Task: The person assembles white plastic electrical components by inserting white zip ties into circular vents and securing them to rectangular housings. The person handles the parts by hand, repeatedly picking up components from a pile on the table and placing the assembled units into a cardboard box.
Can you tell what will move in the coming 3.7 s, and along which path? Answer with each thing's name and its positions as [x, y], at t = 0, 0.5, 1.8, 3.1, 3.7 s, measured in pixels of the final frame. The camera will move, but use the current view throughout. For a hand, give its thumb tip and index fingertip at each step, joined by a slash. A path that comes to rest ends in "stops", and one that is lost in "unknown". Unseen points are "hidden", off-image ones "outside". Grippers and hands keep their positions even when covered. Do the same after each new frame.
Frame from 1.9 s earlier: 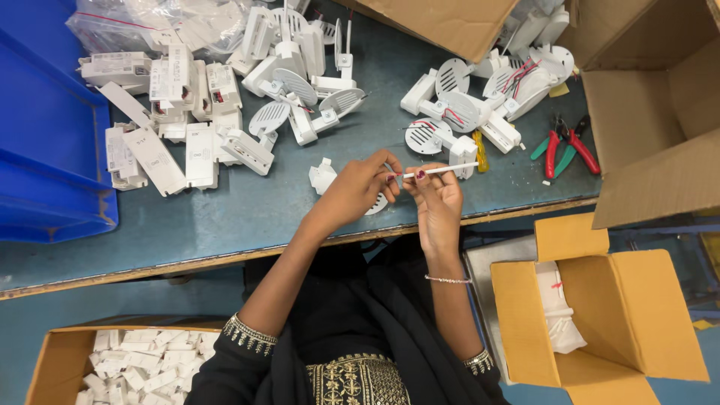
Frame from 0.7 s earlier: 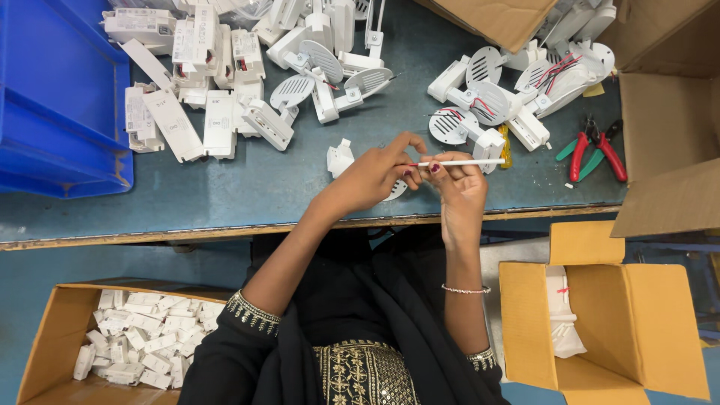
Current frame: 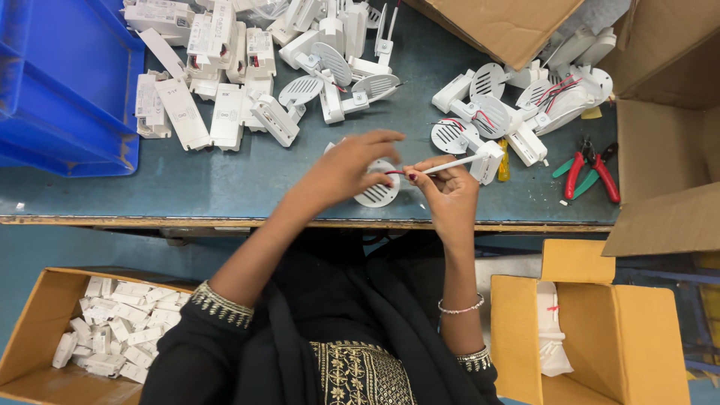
white round-vent component with housing: [363, 178] [364, 180] [362, 165] [355, 163] [353, 165]
thin white plastic tube: [446, 165] [426, 161] [405, 180] [413, 173] [409, 175]
left hand: [389, 185]/[396, 158] [377, 186]/[371, 178] [361, 190]/[376, 169] [350, 187]/[377, 167] [347, 190]/[375, 172]
right hand: [414, 173]/[419, 167] [392, 165]/[400, 172] [382, 185]/[381, 177] [391, 177]/[385, 173] [384, 178]/[383, 175]

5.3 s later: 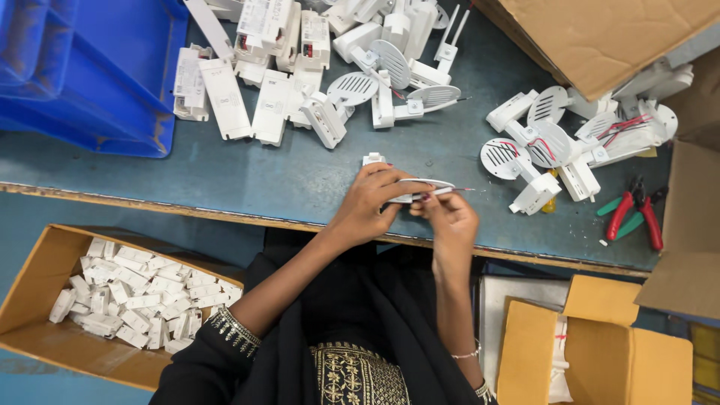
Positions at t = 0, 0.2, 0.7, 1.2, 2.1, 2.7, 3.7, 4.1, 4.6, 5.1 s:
white round-vent component with housing: [401, 182] [401, 182] [451, 36] hidden hidden [492, 22] stops
white round-vent component with housing: [520, 170] [520, 170] [520, 170] [520, 170] [485, 144] [453, 189] [447, 171] stops
thin white plastic tube: hidden hidden hidden hidden [595, 337] [570, 237] [578, 162] [584, 161] [560, 156] [552, 158]
left hand: [399, 202]/[426, 186] [400, 200]/[429, 183] [459, 46]/[429, 11] unknown
right hand: [428, 193]/[422, 194] [427, 196]/[418, 194] [608, 315]/[603, 307] [550, 352]/[554, 356] [593, 350]/[585, 341] [551, 250]/[557, 233] [549, 159]/[549, 153] [553, 158]/[550, 154] [537, 155]/[534, 158] [527, 160]/[522, 156]

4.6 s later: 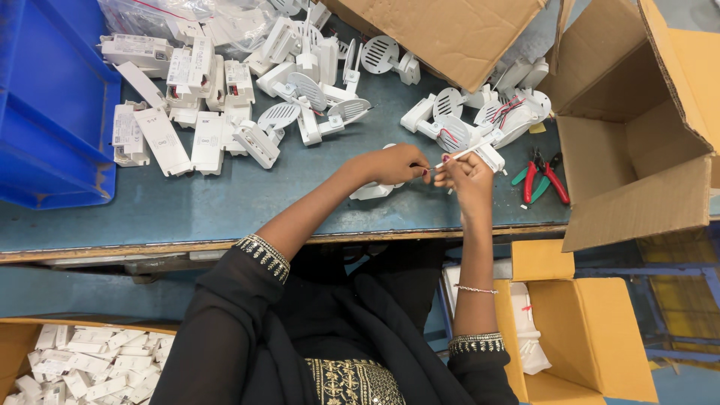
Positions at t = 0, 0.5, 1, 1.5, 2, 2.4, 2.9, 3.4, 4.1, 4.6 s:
white round-vent component with housing: [377, 183] [378, 183] [380, 188] [376, 200] [387, 193] [389, 208] [388, 208] [390, 211] stops
thin white plastic tube: [465, 153] [460, 157] [446, 163] [429, 148] [428, 166] [426, 180] [431, 205] [419, 192] [420, 201] [414, 196]
left hand: [423, 174]/[425, 181] [423, 173]/[425, 170] [419, 172]/[423, 137] [406, 157]/[404, 129] [392, 165]/[397, 167] [396, 190]/[403, 176] [394, 192]/[402, 177] [397, 197]/[404, 183] stops
right hand: [447, 156]/[446, 159] [441, 162]/[438, 160] [425, 171]/[422, 166] [406, 165]/[402, 164] [404, 182]/[400, 178] [403, 197]/[403, 194] [408, 210]/[405, 201] [400, 202]/[400, 203] [410, 206]/[407, 202] [412, 199]/[409, 199]

